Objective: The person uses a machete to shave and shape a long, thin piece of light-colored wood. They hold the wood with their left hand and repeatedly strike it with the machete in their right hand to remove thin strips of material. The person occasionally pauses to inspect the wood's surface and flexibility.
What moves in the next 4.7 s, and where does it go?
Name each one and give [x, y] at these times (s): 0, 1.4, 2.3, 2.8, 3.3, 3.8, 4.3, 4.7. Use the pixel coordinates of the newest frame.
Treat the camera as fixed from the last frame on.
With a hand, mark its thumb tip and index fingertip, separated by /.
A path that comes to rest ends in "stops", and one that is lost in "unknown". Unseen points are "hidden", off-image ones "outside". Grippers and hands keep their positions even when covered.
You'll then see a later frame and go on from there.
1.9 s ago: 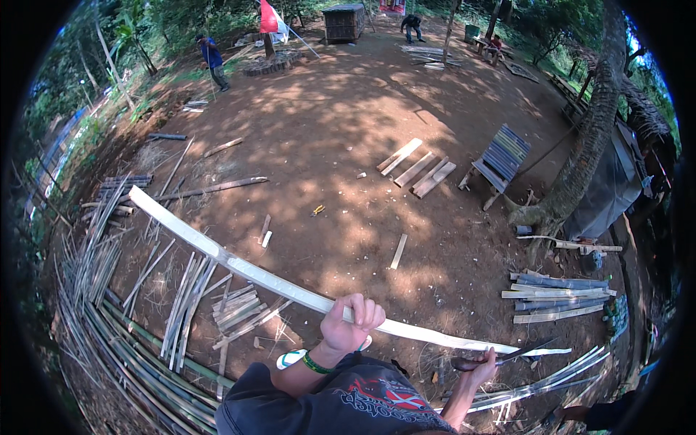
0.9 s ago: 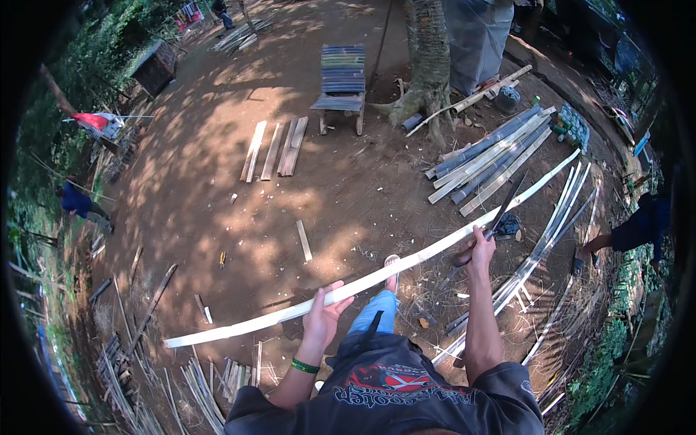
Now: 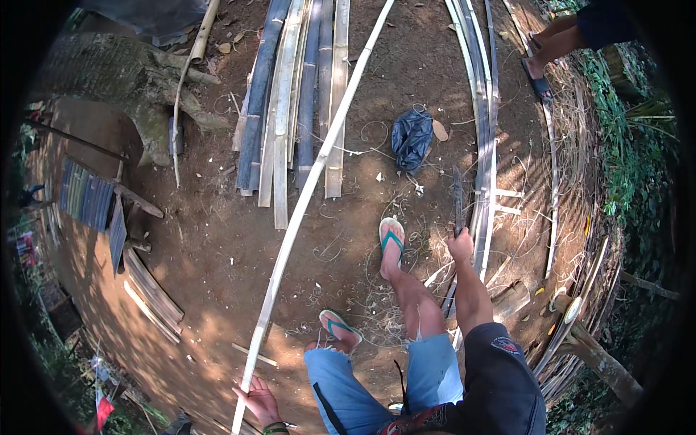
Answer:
long thin bamboo strip: [304, 199] [329, 214] [320, 379] [315, 405] [313, 422] [304, 417] [292, 395] [299, 333]
black plastic bag: [411, 138] [422, 167] outside outside outside outside [96, 246] [96, 246]
left hand: [232, 388]/[240, 377] [253, 395]/[261, 382] [303, 411]/[312, 394] [307, 418]/[312, 400] [304, 430]/[310, 410] [294, 426]/[304, 405] [285, 431]/[295, 414] [265, 429]/[271, 411]
right hand: [451, 235]/[460, 234] [449, 143]/[447, 131] unknown

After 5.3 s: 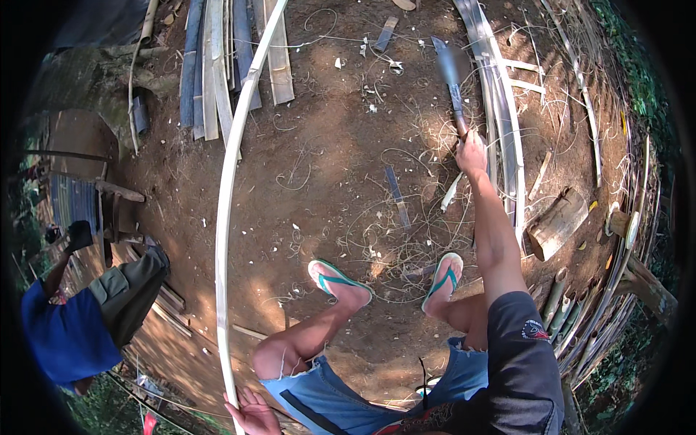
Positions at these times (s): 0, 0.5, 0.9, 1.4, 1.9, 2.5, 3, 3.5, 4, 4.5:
long thin bamboo strip: [226, 190] [205, 248] hidden hidden hidden hidden hidden hidden hidden hidden
machete: [455, 96] [447, 113] outside hidden outside outside outside outside hidden hidden
left hand: [223, 407]/[230, 395] outside/[214, 431] unknown
right hand: [455, 144]/[470, 129] [443, 140]/[448, 147] [482, 403]/[488, 393] unknown

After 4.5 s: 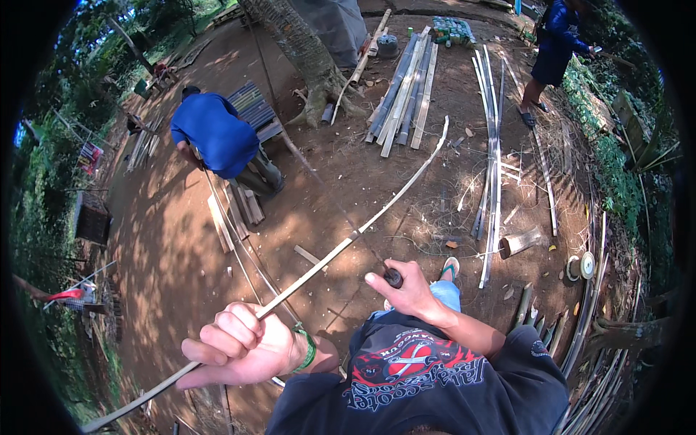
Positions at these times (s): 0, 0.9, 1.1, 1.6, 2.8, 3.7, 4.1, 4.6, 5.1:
long thin bamboo strip: [299, 283] [338, 273] [340, 268] [316, 239] [328, 211] [286, 263] [308, 252] [344, 222] [366, 197]
machete: [348, 220] [326, 261] [426, 208] [386, 203] [420, 180] [379, 176] [360, 191] [407, 173] [373, 203]
left hand: [182, 387]/[221, 360] [199, 404]/[239, 376] [193, 395]/[234, 368] [172, 387]/[209, 365] [163, 330]/[200, 313] [189, 384]/[168, 329] [231, 296]/[276, 295] [253, 267]/[289, 289] [252, 253]/[293, 276]
right hand: [368, 280]/[387, 286] [400, 283]/[411, 283] [428, 242]/[434, 246] [404, 239]/[411, 244] [435, 217]/[441, 220] [357, 195]/[367, 203] [364, 229]/[373, 240] [432, 217]/[438, 222] [430, 224]/[437, 225]

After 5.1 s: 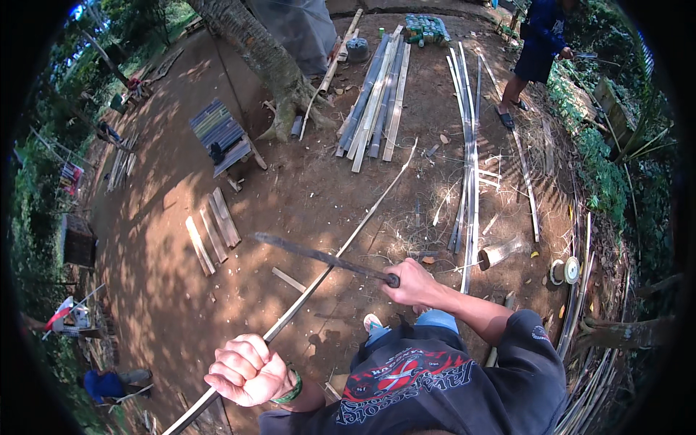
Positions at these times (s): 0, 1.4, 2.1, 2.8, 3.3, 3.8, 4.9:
long thin bamboo strip: [299, 302] [336, 240] [212, 269] [199, 344] [241, 354] [264, 350] [278, 315]
machete: [329, 260] [442, 184] [403, 221] [220, 305] [253, 306] [363, 242] [343, 249]
left hand: [200, 378]/[239, 382] [157, 370]/[201, 382] [143, 335]/[168, 304] [199, 370]/[192, 340] [236, 400]/[226, 365] [242, 406]/[236, 369] [225, 408]/[220, 372]
right hand: [390, 280]/[398, 279] [446, 204]/[449, 206] [399, 274]/[407, 283] [276, 357]/[299, 359] [315, 352]/[330, 353] [371, 298]/[379, 302] [382, 276]/[390, 275]

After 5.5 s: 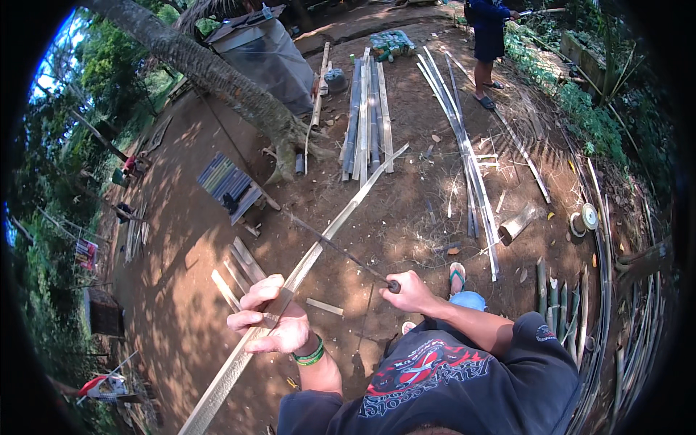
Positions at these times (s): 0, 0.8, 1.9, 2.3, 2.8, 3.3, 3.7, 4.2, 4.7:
long thin bamboo strip: [296, 278] [331, 249] [348, 206] [341, 209] [324, 281] [350, 232] [356, 172] [383, 133] [359, 136]
machete: [341, 251] [381, 212] [427, 214] [404, 173] [369, 234] [369, 199] [364, 176] [363, 213] [370, 229]
left hand: [248, 354]/[253, 312] [248, 367]/[284, 337] [221, 342]/[260, 303] [213, 337]/[252, 297] [229, 387]/[251, 378] [299, 367]/[323, 386] [349, 262]/[348, 258] [375, 239]/[375, 237] [376, 268]/[376, 265]
right hand: [387, 291]/[396, 291] [411, 242]/[416, 244] [447, 239]/[452, 243] [396, 182]/[395, 194] [359, 227]/[362, 228] [353, 218]/[361, 214] [351, 213]/[356, 207] [411, 206]/[416, 198] [415, 194]/[421, 190]

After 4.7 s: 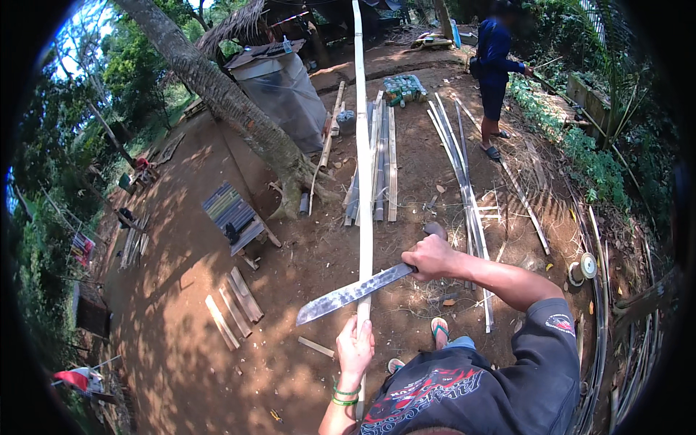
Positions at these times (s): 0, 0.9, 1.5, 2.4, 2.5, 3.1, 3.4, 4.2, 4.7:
long thin bamboo strip: [365, 196] [383, 212] [367, 217] [346, 220] [345, 221] [370, 226] [365, 214] [364, 214] [342, 215]
machete: [368, 286] [383, 230] [375, 246] [362, 164] [358, 162] [347, 197] [366, 305] [394, 136] [373, 276]
left hand: [370, 324]/[370, 321] [366, 373]/[366, 371] [364, 354]/[356, 351] [355, 362]/[349, 359] [352, 358]/[347, 355] [359, 369]/[352, 366] [353, 364]/[348, 361] [356, 375]/[353, 372] [350, 382]/[348, 379]
right hand: [415, 255]/[420, 251] [423, 209]/[429, 206] [419, 238]/[423, 233] [398, 186]/[405, 185] [396, 179]/[402, 177] [388, 204]/[395, 201] [404, 273]/[407, 267] [428, 164]/[430, 163] [404, 232]/[409, 228]

